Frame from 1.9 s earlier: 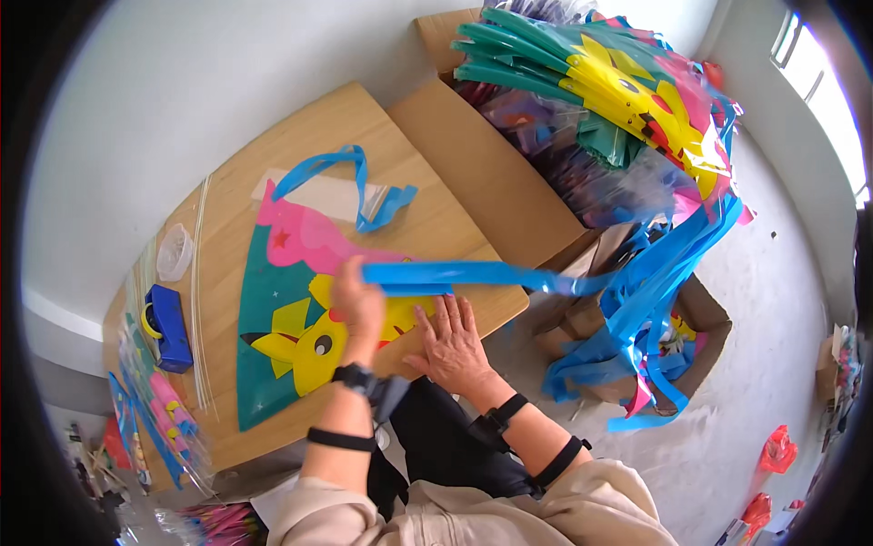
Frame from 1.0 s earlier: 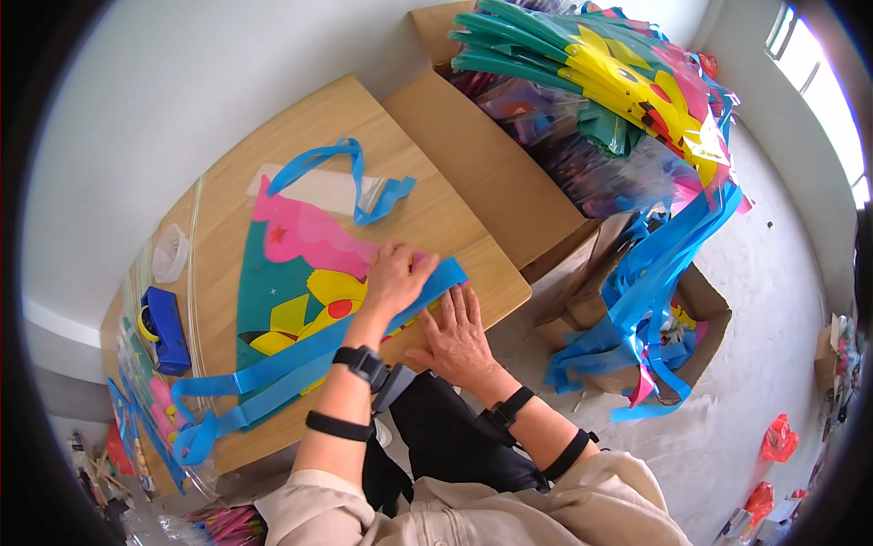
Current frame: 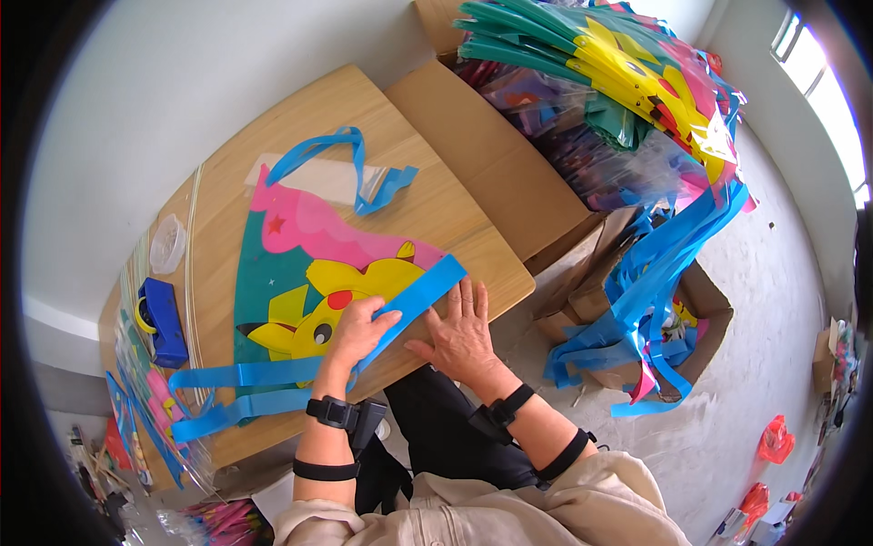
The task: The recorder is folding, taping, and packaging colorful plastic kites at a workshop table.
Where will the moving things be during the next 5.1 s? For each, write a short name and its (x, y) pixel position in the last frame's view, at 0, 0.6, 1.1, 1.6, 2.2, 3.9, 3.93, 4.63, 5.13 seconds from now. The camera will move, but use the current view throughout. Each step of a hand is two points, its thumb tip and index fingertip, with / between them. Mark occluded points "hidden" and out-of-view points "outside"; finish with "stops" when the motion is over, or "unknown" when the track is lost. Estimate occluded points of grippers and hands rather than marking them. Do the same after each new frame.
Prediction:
teal, pink and yellow Pikachu kite with blue tails: (322, 287) (314, 289) (309, 292) (305, 292) (310, 291) (306, 295) (308, 295) (304, 290) (311, 288)
left hand: (397, 316)/(381, 322) (385, 327)/(369, 319) (306, 363)/(298, 360) (287, 376)/(283, 384) (296, 375)/(279, 385) (311, 398)/(283, 373) (317, 395)/(289, 370) (332, 388)/(296, 361) (336, 387)/(298, 361)
right hand: (412, 343)/(427, 301) (427, 316)/(433, 264) (433, 313)/(440, 261) (437, 310)/(447, 258) (427, 323)/(429, 265) (315, 409)/(304, 365) (319, 407)/(307, 366) (383, 289)/(384, 276) (509, 240)/(525, 245)

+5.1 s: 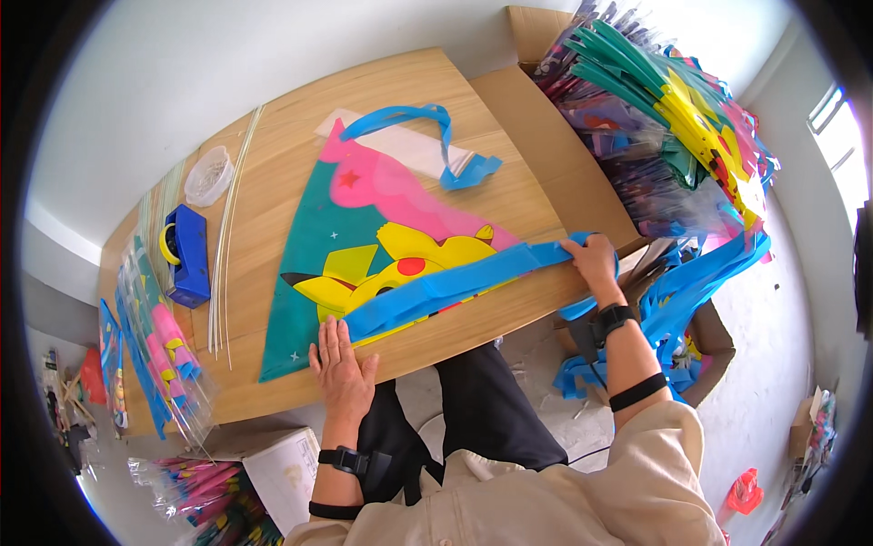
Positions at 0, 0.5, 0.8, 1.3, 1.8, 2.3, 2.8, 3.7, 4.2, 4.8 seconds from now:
left hand: (374, 357)/(340, 323) (371, 357)/(336, 324) (370, 358)/(336, 325) (369, 357)/(334, 325) (486, 286)/(489, 266) (518, 265)/(513, 268) (497, 277)/(510, 259) (359, 311)/(357, 324) (354, 328)/(341, 317) (362, 344)/(362, 319)
right hand: (564, 245)/(576, 253) (513, 262)/(519, 232) (524, 257)/(536, 245) (522, 257)/(535, 242) (523, 256)/(530, 240) (491, 314)/(493, 298) (531, 231)/(517, 229) (478, 276)/(486, 265) (484, 290)/(490, 271) (501, 288)/(483, 263)

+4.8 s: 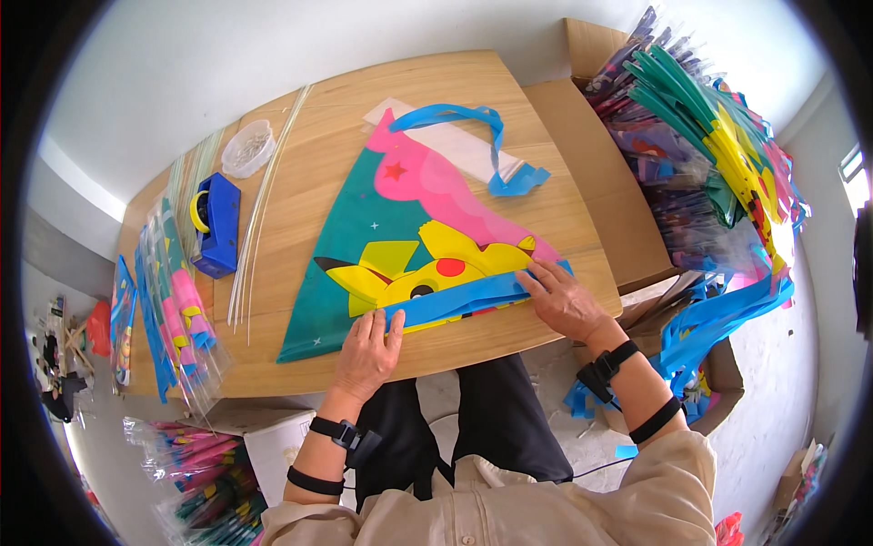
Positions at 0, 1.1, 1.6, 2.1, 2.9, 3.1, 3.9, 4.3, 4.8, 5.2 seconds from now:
left hand: (391, 337)/(396, 312) (374, 289)/(374, 284) (375, 286)/(372, 283) (263, 273)/(251, 272) (314, 320)/(320, 315) (316, 317)/(323, 310) (312, 314)/(316, 310) (239, 276)/(239, 274) (201, 248)/(197, 251) (199, 254)/(195, 258)
right hand: (537, 300)/(524, 273) (543, 248)/(556, 242) (439, 329)/(432, 285) (433, 332)/(432, 288) (433, 330)/(431, 286) (440, 330)/(440, 287) (443, 320)/(446, 280) stops

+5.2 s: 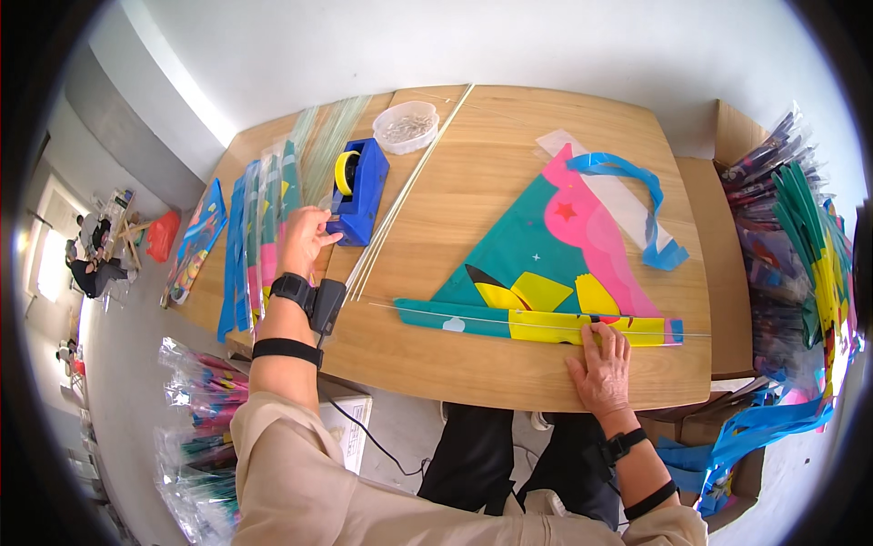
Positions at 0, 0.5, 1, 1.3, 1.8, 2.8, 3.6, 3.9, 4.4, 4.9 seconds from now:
teal, pink and yellow Pikachu kite with blue tails: (557, 270) (557, 270) (557, 270) (557, 270) (557, 270) (558, 277) (571, 331) (570, 340) (566, 339) (558, 339)
thin pale kite rod: (546, 326) (546, 326) (546, 326) (546, 326) (546, 326) (539, 323) (540, 372) stops
left hand: (325, 212)/(320, 216) (337, 227)/(337, 232) (508, 283)/(504, 285) (559, 326)/(554, 325) (554, 320)/(551, 320) (476, 283)/(460, 259) (454, 334)/(478, 320) (452, 339)/(485, 327) (452, 337)/(477, 327) (404, 330)/(407, 323)
right hand: (572, 362)/(588, 330) (576, 362)/(590, 330) (573, 360)/(588, 328) (567, 360)/(583, 327) (564, 360)/(583, 327) (575, 349)/(579, 344) (582, 385)/(585, 378) (590, 378)/(596, 374) (603, 367)/(625, 330) (598, 367)/(623, 331)

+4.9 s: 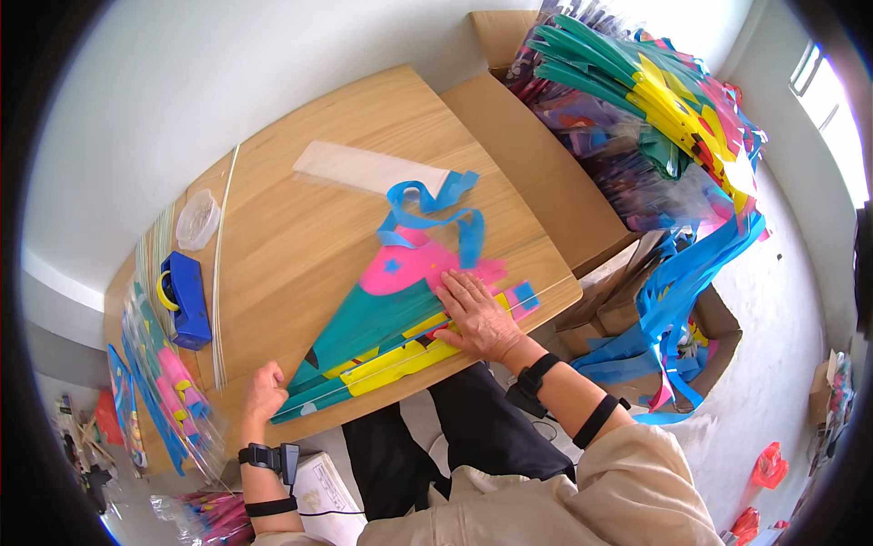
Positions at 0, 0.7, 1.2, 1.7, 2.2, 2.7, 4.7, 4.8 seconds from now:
teal, pink and yellow Pikachu kite with blue tails: (396, 325) (416, 317) (389, 327) (387, 331) (392, 333) (388, 327) (392, 320) (392, 318)
left hand: (278, 389)/(276, 382) (412, 253)/(418, 243) (233, 405)/(229, 391) (437, 285)/(423, 278) (425, 300)/(416, 297) (337, 357)/(330, 354) (330, 358)/(321, 358) (323, 359)/(311, 365)
right hand: (437, 332)/(440, 287) (434, 335)/(439, 292) (433, 334)/(438, 289) (434, 335)/(441, 292) (435, 335)/(451, 275) (434, 331)/(449, 276) (361, 382)/(343, 352) (361, 382)/(344, 352)

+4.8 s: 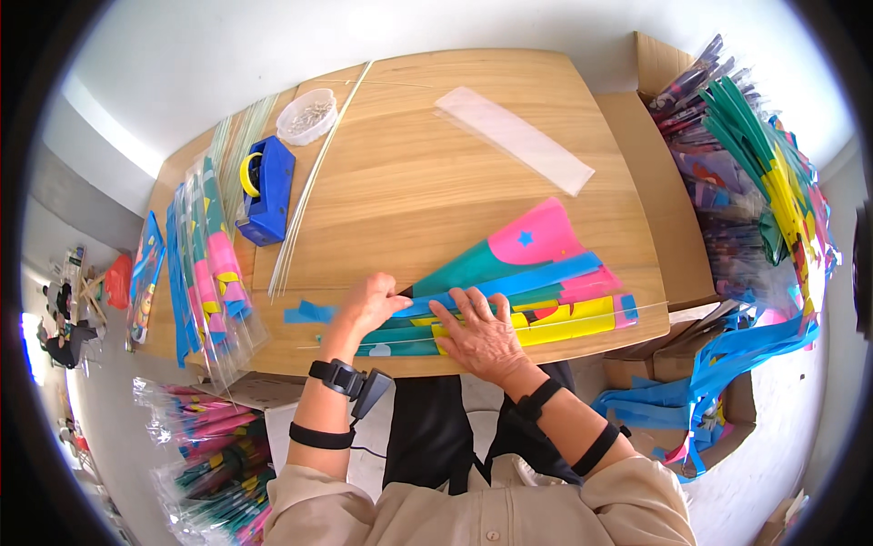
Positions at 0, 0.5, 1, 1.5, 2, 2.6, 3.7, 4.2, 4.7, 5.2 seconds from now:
teal, pink and yellow Pikachu kite with blue tails: (491, 287) (497, 285) (500, 284) (498, 295) (496, 290) (499, 284) (490, 292) (490, 292) (488, 168) (451, 232)
thin pale kite rod: (480, 334) (480, 334) (480, 334) (480, 334) (488, 315) (489, 309) (482, 297) (481, 298) (471, 253) (460, 207)
left hand: (407, 302)/(390, 303) (437, 284)/(415, 296) (441, 262)/(430, 289) (444, 312)/(432, 294) (426, 341)/(433, 309) (422, 324)/(422, 315) (418, 292)/(410, 286) (418, 289)/(407, 288) (435, 273)/(429, 254) (423, 321)/(421, 314)
right hand: (442, 339)/(439, 303) (443, 341)/(440, 310) (438, 347)/(457, 302) (557, 329)/(586, 272) (593, 323)/(591, 278) (589, 300)/(593, 285) (585, 269)/(585, 242) (554, 293)/(547, 273) (536, 261)/(542, 265) (520, 245)/(522, 248)

